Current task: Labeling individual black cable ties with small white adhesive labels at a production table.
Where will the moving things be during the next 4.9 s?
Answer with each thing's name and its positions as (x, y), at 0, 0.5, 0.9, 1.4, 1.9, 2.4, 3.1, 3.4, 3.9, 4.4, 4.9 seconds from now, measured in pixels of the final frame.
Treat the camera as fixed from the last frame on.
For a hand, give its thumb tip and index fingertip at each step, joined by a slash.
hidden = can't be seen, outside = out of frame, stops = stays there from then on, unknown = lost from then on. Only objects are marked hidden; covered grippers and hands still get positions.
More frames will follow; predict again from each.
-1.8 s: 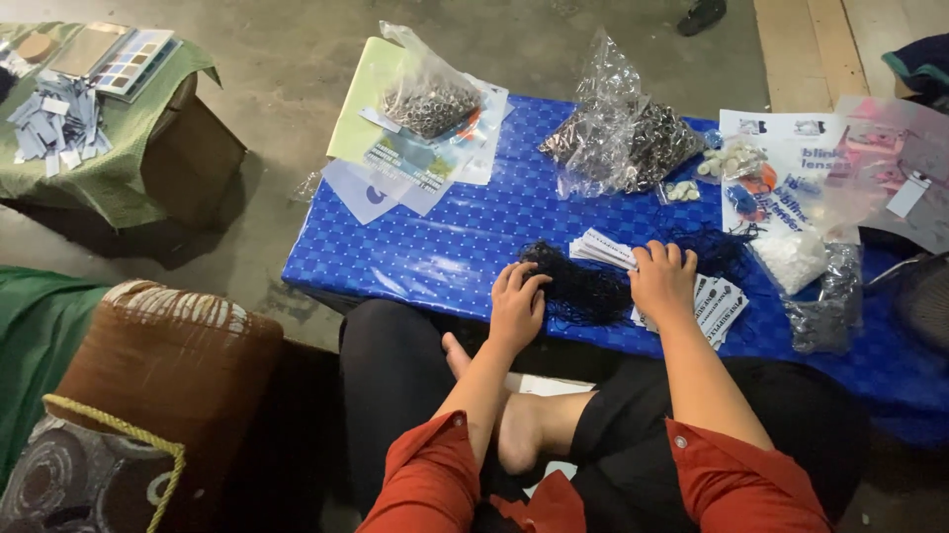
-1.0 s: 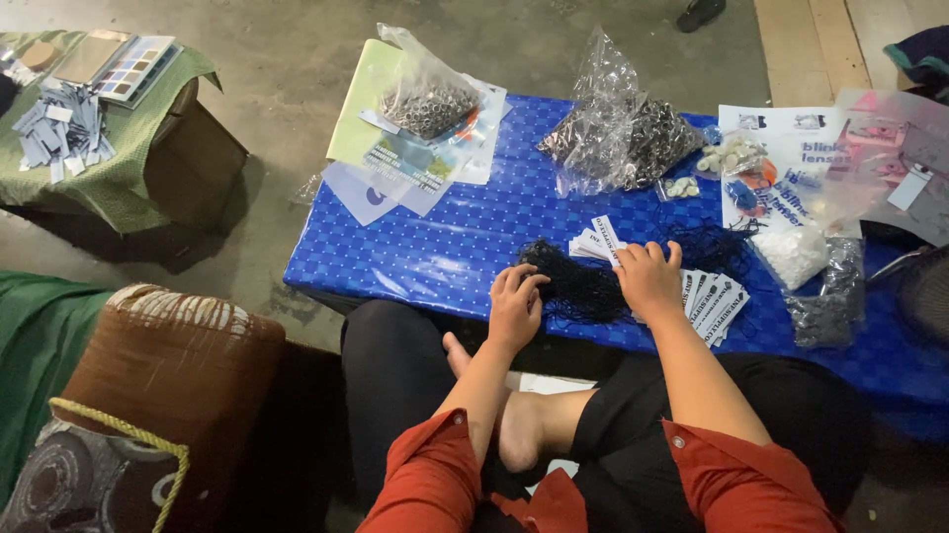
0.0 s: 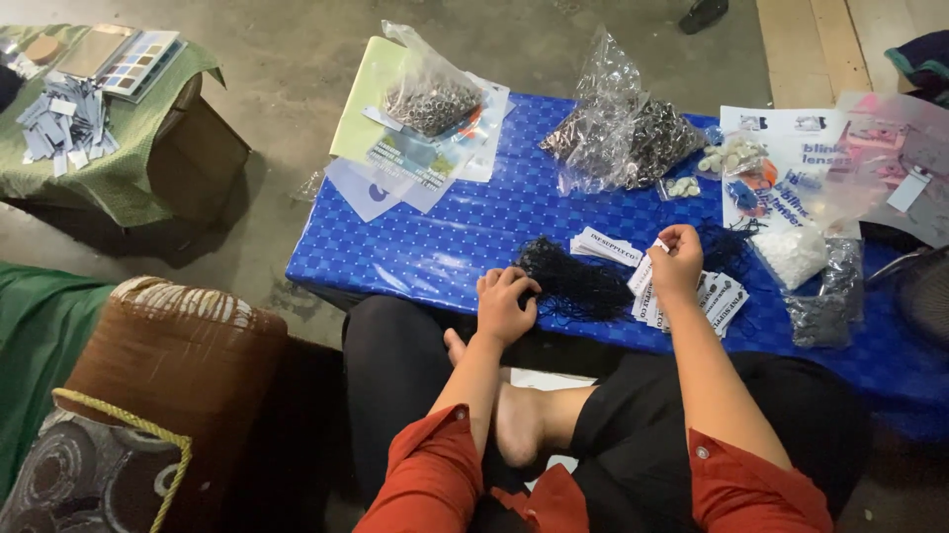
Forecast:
white printed paper tag: (645, 271) (625, 256) hidden hidden hidden (618, 262) (610, 292) (595, 294) (576, 288) stops
thin black string tie: hidden hidden hidden (560, 264) (567, 267) (586, 259) (588, 259) (589, 259) (590, 260) (589, 270) (592, 272)
left hand: (531, 303)/(534, 296) (531, 287)/(534, 281) (553, 282)/(556, 276) (530, 279)/(532, 271) (553, 282)/(553, 264) (565, 269)/(571, 270) (570, 286)/(576, 279) (596, 308)/(586, 287) (576, 302)/(583, 277) stops
right hand: (653, 251)/(661, 237) (620, 260)/(615, 246) (563, 285)/(557, 280) (585, 268)/(584, 265) (580, 273)/(579, 268) (604, 256)/(602, 255) (607, 249)/(609, 244) (604, 253)/(602, 250) (592, 262)/(594, 254) (589, 274)/(587, 267) (592, 277)/(593, 268)

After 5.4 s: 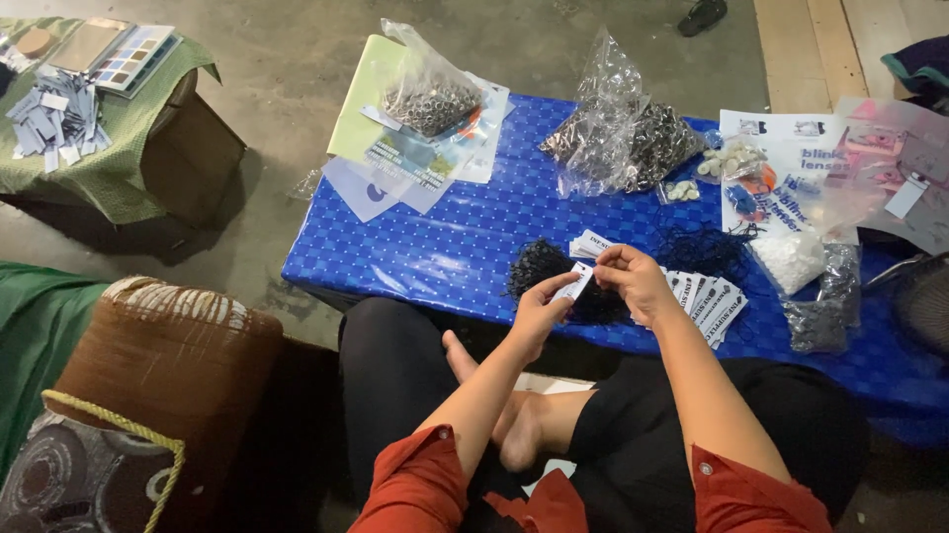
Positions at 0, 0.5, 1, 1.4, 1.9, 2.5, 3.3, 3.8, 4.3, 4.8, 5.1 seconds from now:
white printed paper tag: (572, 284) (562, 280) (563, 284) (599, 304) (680, 311) (687, 304) (686, 303) hidden hidden hidden hidden
white printed paper tag: hidden hidden hidden hidden (613, 249) (613, 249) (613, 249) (613, 249) (606, 248) (606, 247) (589, 248)
thin black string tie: (590, 268) (605, 261) (626, 256) (662, 262) (735, 266) (733, 255) (715, 254) hidden hidden hidden hidden
left hand: (570, 301)/(578, 278) (561, 299)/(565, 273) (562, 301)/(567, 275) (594, 322)/(599, 312) (666, 337)/(678, 325) (660, 344)/(682, 332) (666, 353)/(683, 330) (602, 331)/(618, 310) (520, 300)/(525, 280) (520, 295)/(524, 279) (522, 291)/(524, 277)
right hand: (593, 269)/(599, 259) (636, 242)/(643, 235) (690, 222)/(698, 218) (727, 215)/(733, 214) (795, 229)/(809, 223) (791, 223)/(804, 215) (736, 236)/(740, 221) (650, 254)/(649, 250) (627, 267)/(630, 251) (629, 262)/(628, 244) (614, 263)/(609, 243)

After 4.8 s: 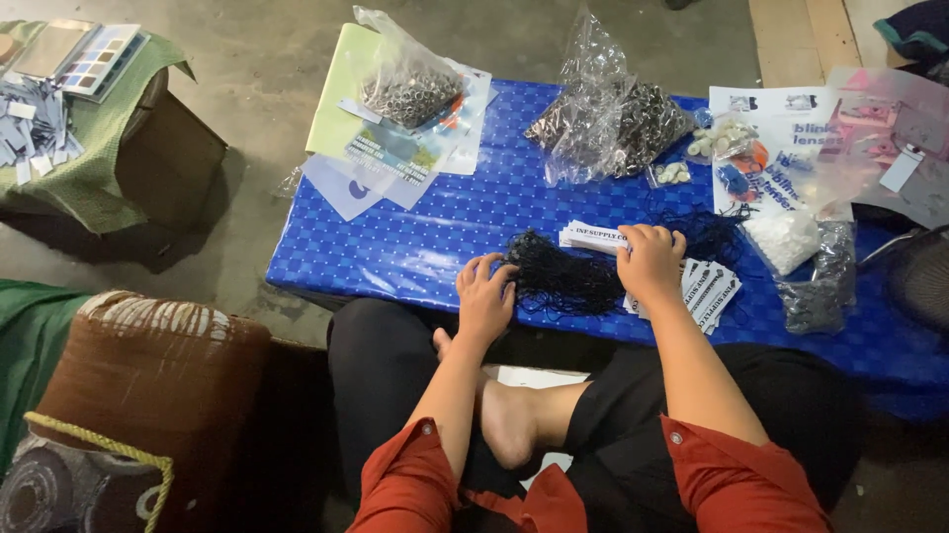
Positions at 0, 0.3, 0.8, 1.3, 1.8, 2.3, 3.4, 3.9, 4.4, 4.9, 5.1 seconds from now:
white printed paper tag: (598, 234) (580, 237) (490, 269) (482, 281) (503, 284) (505, 284) (532, 295) (518, 283) (537, 286) (541, 289) (534, 285)
thin black string tie: hidden hidden hidden hidden (534, 284) (593, 255) (544, 272) (547, 262) (551, 269) (563, 266) (563, 258)
left hand: (512, 287)/(515, 271) (513, 283)/(515, 269) (484, 267)/(479, 267) (482, 267)/(477, 268) (508, 274)/(506, 273) (508, 277)/(507, 272) (544, 274)/(548, 274) (522, 259)/(525, 261) (553, 285)/(545, 287) (556, 293)/(544, 297) (549, 286)/(545, 291)
right hand: (621, 247)/(620, 229) (606, 250)/(600, 229) (549, 284)/(545, 272) (532, 296)/(540, 296) (541, 277)/(546, 281) (661, 207)/(659, 206) (551, 280)/(549, 285) (576, 277)/(580, 284) (553, 268)/(546, 282) (582, 240)/(572, 240) (590, 235)/(580, 238)

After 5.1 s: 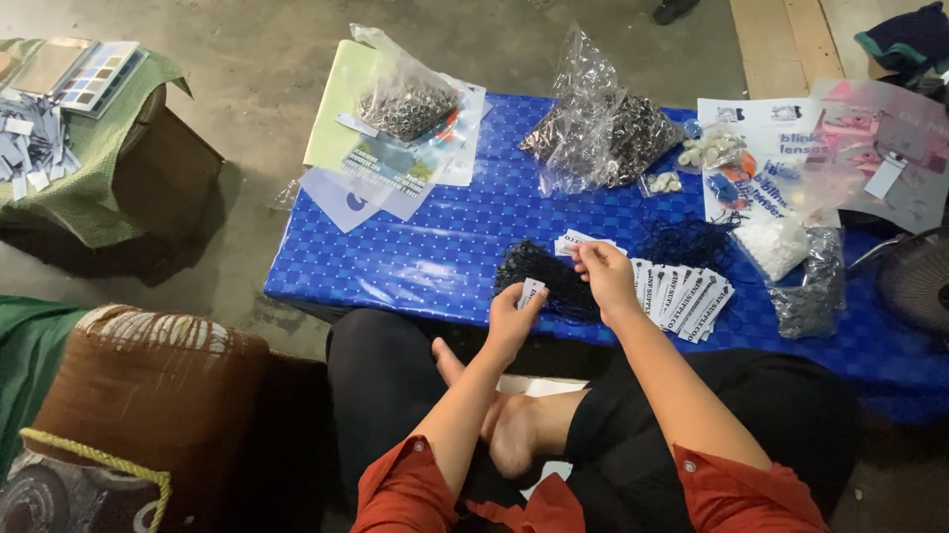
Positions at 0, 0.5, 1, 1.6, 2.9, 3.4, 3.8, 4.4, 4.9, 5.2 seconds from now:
white printed paper tag: (529, 295) (532, 295) (535, 291) hidden (569, 294) (693, 332) (685, 299) (678, 294) (678, 294) hidden
thin black string tie: (558, 268) (545, 283) (554, 268) (569, 278) (622, 274) (754, 281) (746, 270) (742, 245) (717, 253) (699, 250)
left hand: (544, 296)/(540, 300) (549, 296)/(541, 297) (544, 292)/(543, 294) (560, 304)/(566, 271) (564, 311)/(575, 300) (690, 334)/(697, 337) (682, 328)/(704, 318) (674, 342)/(699, 327) (679, 337)/(696, 327) (661, 340)/(679, 323)
right hand: (583, 245)/(573, 248) (547, 278)/(544, 277) (560, 264)/(558, 267) (577, 287)/(573, 293) (689, 239)/(693, 239) (835, 241)/(847, 240) (828, 246)/(837, 243) (813, 222)/(820, 220) (744, 244)/(757, 229) (726, 244)/(722, 240)

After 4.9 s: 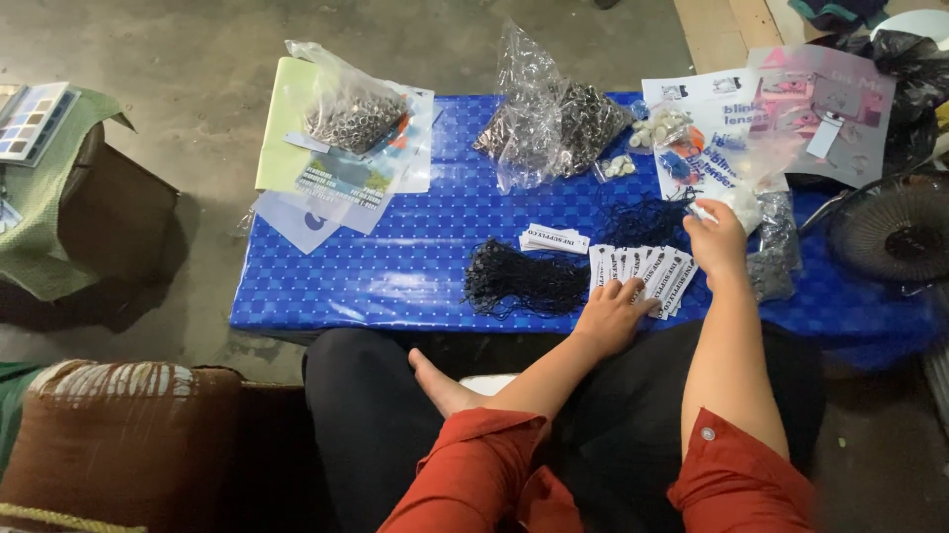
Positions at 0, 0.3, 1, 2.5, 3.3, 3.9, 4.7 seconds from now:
white printed paper tag: (558, 237) (558, 237) (551, 237) (430, 269) (461, 281) (485, 287) (439, 287)
thin black string tie: hidden hidden hidden hidden hidden (494, 288) (521, 254)
left hand: (637, 318)/(652, 305) (620, 322)/(636, 304) (487, 315)/(481, 298) (438, 287)/(433, 287) (449, 293)/(460, 281) (485, 299)/(483, 293) (443, 284)/(445, 279)
right hand: (686, 219)/(697, 203) (671, 221)/(667, 217) (566, 253)/(570, 237) (500, 296)/(498, 297) (494, 300)/(500, 298) (500, 295)/(500, 295) (552, 236)/(549, 239)

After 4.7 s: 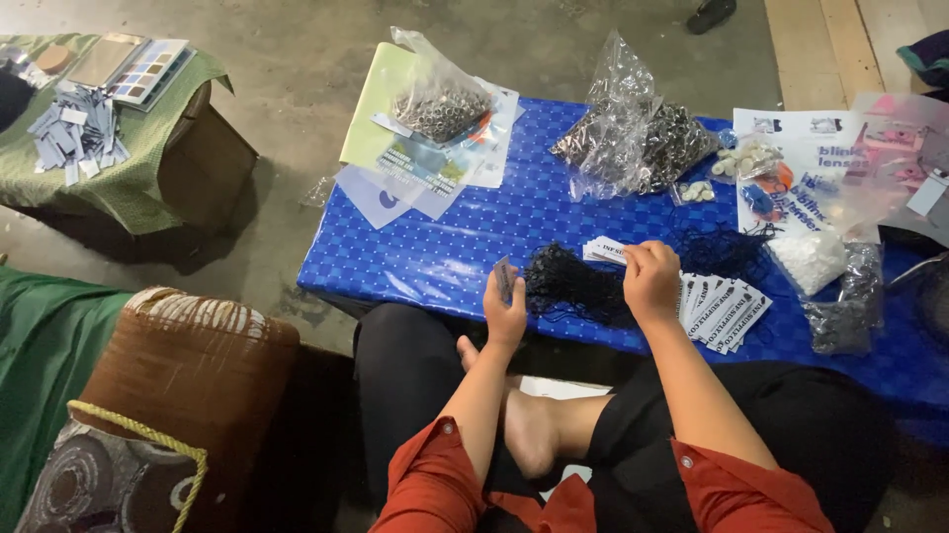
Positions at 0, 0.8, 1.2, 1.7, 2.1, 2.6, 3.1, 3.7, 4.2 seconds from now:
white printed paper tag: (504, 281) (568, 285) (566, 290) (571, 294) (573, 294) (633, 299) (655, 294) stops
thin black string tie: (593, 264) (577, 268) (575, 270) (589, 281) (622, 267) (676, 257) (684, 250) (694, 247) (702, 250)
left hand: (515, 278)/(518, 274) (568, 296)/(574, 285) (569, 297)/(575, 286) (570, 302)/(577, 292) (562, 302)/(573, 291) (620, 321)/(630, 306) (651, 314)/(655, 295) (649, 309)/(658, 287) (643, 311)/(652, 286)
right hand: (629, 251)/(625, 253) (579, 264)/(577, 271) (577, 269)/(576, 276) (585, 286)/(589, 275) (668, 240)/(673, 231) (713, 220)/(721, 217) (709, 221)/(715, 216) (731, 214)/(737, 210) (746, 228)/(775, 222)

